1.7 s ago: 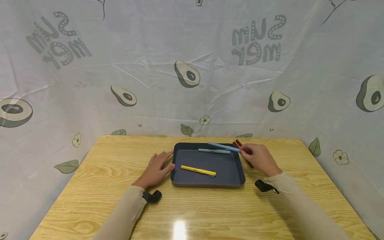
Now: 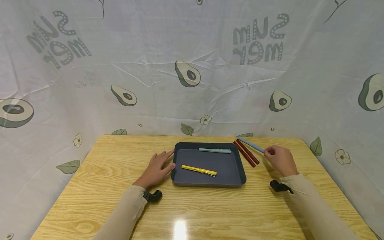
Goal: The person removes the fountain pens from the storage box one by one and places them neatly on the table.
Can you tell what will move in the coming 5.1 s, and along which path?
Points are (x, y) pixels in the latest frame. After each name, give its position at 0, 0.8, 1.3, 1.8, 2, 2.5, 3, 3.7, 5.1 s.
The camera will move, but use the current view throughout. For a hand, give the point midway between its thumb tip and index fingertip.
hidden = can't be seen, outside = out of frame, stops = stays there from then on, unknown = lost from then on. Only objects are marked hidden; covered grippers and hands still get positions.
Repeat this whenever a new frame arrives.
blue fountain pen: (252, 145) (250, 152) (249, 151) (245, 150) stops
right hand: (268, 152) (264, 160) (262, 161) (264, 157) (264, 154) (258, 149) (250, 149) (241, 153) (222, 157)

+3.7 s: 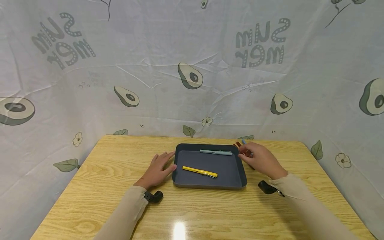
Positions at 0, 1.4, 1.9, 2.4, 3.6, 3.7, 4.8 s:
right hand: (242, 155) (223, 158) (219, 162) (217, 171) (215, 177) stops

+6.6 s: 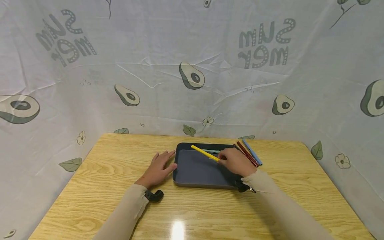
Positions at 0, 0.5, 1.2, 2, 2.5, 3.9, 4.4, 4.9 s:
yellow fountain pen: (208, 155) (211, 153) (218, 146) (231, 140) (237, 137) (244, 137) (245, 138) (250, 139)
right hand: (221, 163) (225, 160) (231, 154) (243, 150) (250, 147) (256, 146) (258, 147) (262, 148)

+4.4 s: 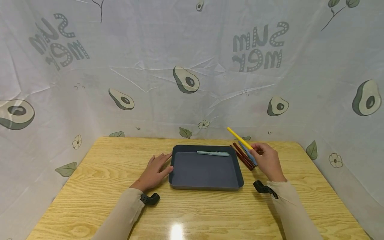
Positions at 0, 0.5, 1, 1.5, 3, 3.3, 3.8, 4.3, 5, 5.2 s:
yellow fountain pen: (241, 140) (246, 141) (250, 145) (252, 147) (252, 151) (250, 154) stops
right hand: (253, 149) (258, 149) (261, 153) (263, 156) (265, 158) (266, 155) (267, 154) (260, 152) (252, 153) (247, 154)

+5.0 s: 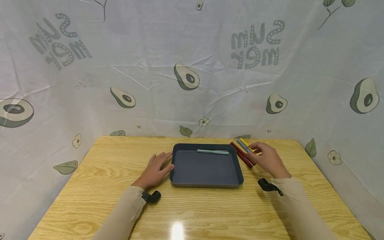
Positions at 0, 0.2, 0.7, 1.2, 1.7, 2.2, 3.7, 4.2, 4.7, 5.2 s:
right hand: (251, 150) (247, 151) (237, 151) (228, 151) (225, 152) (223, 155) (222, 160) (225, 160) (227, 157) (231, 155)

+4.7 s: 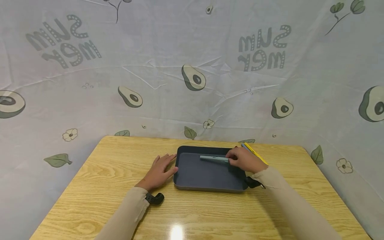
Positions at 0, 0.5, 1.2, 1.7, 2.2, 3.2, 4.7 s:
pale green fountain pen: (216, 159) (220, 155) (222, 155) (230, 151) (236, 147) (257, 143) (260, 156)
right hand: (230, 160) (235, 158) (237, 157) (244, 156) (251, 152) (270, 150) (274, 164)

